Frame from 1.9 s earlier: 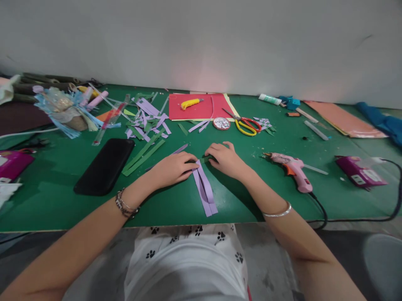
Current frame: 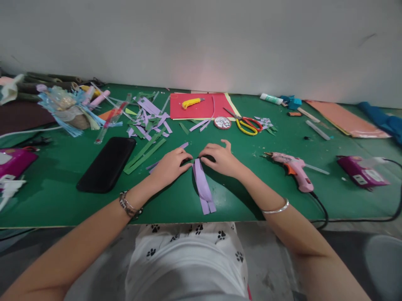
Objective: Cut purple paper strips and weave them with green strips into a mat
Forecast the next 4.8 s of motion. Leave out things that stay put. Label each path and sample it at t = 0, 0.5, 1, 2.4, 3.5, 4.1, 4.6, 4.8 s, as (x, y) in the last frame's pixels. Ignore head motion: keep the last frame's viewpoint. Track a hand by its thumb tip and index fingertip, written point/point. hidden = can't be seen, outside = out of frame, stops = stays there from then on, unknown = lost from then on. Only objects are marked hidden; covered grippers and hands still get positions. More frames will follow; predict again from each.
folded purple paper strip: (203, 183) (206, 185) (211, 184) (208, 183) (205, 184) stops
right hand: (201, 158)/(199, 160) (198, 161)/(198, 160) (201, 160)/(199, 162) (208, 166)/(201, 161) (202, 161)/(198, 159) stops

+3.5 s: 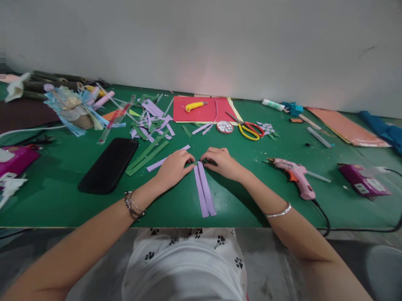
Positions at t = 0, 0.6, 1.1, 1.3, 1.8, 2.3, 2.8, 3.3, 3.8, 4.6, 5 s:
left hand: (194, 166)/(193, 164) (193, 165)/(194, 164) (195, 166)/(198, 161) (196, 170)/(198, 171) (194, 170)/(198, 169) (194, 173)/(198, 171) (193, 174)/(199, 172) (193, 175)/(200, 173) (193, 176)/(201, 174) (189, 179)/(199, 178) (188, 183)/(198, 180)
right hand: (204, 165)/(200, 163) (202, 162)/(200, 164) (203, 164)/(199, 163) (203, 164)/(200, 164) (202, 164)/(200, 164) (203, 169)/(200, 164) (207, 173)/(205, 167) (203, 177)/(203, 168) (203, 174)/(202, 169) (203, 172)/(201, 168) (201, 169)/(200, 166)

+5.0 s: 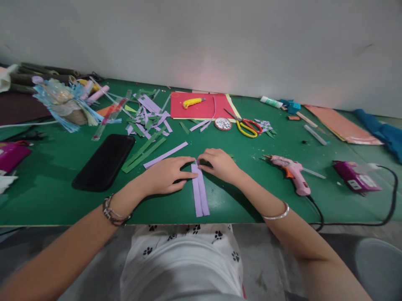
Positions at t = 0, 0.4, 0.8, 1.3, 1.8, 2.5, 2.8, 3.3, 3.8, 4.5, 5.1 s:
left hand: (186, 179)/(196, 177) (187, 177)/(198, 169) (194, 166)/(195, 161) (192, 165)/(193, 161) (192, 165)/(191, 163) (191, 166)/(194, 164) (190, 169)/(195, 168) (187, 169)/(195, 168) (187, 169)/(197, 168) (188, 172)/(197, 169) (185, 173)/(197, 168)
right hand: (198, 166)/(198, 163) (198, 166)/(198, 163) (198, 167)/(198, 163) (198, 167)/(197, 163) (199, 166)/(196, 162) (199, 166)/(197, 163) (200, 166)/(197, 161) (204, 164)/(204, 162) (204, 160)/(204, 162) (206, 160)/(210, 162) (193, 158)/(189, 157)

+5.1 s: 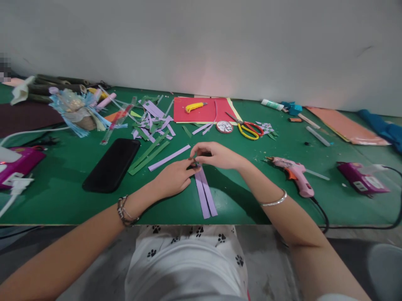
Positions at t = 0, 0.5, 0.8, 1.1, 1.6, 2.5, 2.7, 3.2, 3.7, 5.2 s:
long purple paper strip: (170, 157) (170, 157) (170, 157) (169, 158) (170, 148) (240, 145) (257, 160) (241, 158) (236, 158) (235, 162)
right hand: (196, 160)/(192, 160) (192, 162)/(187, 163) (194, 142)/(189, 143) (183, 152)/(180, 150) (188, 145)/(180, 147) (246, 144)/(244, 141) (255, 157)/(249, 151) (246, 157)/(237, 159) (236, 154)/(232, 154) (238, 157)/(232, 157)

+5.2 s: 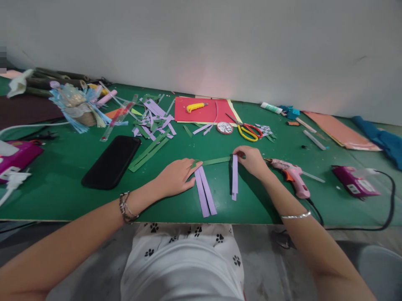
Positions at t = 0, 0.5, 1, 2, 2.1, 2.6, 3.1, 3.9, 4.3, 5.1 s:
long purple paper strip: (235, 162) (233, 157) (232, 155) (226, 156) (223, 157) (224, 156) (222, 158) (222, 157) (223, 158) (229, 159)
right hand: (237, 158)/(232, 157) (234, 151)/(230, 154) (231, 150)/(230, 154) (224, 148)/(223, 153) (223, 148)/(222, 153) (221, 149)/(222, 152) (219, 155)/(219, 150) (217, 158)/(218, 153) (220, 158)/(217, 150) (227, 156)/(223, 159)

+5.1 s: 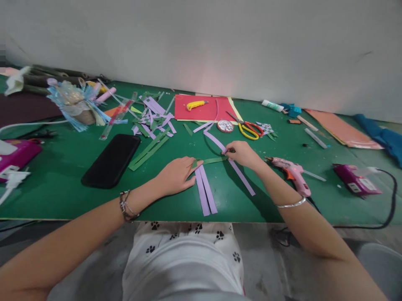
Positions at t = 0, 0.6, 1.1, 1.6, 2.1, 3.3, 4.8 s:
long purple paper strip: (229, 158) (227, 157) (213, 159) (225, 155) (226, 155) (214, 158) (218, 159)
right hand: (227, 154)/(223, 158) (224, 153)/(224, 152) (213, 156)/(212, 153) (228, 153)/(220, 152) (228, 152)/(219, 151) (212, 154)/(213, 152) (210, 156)/(209, 156)

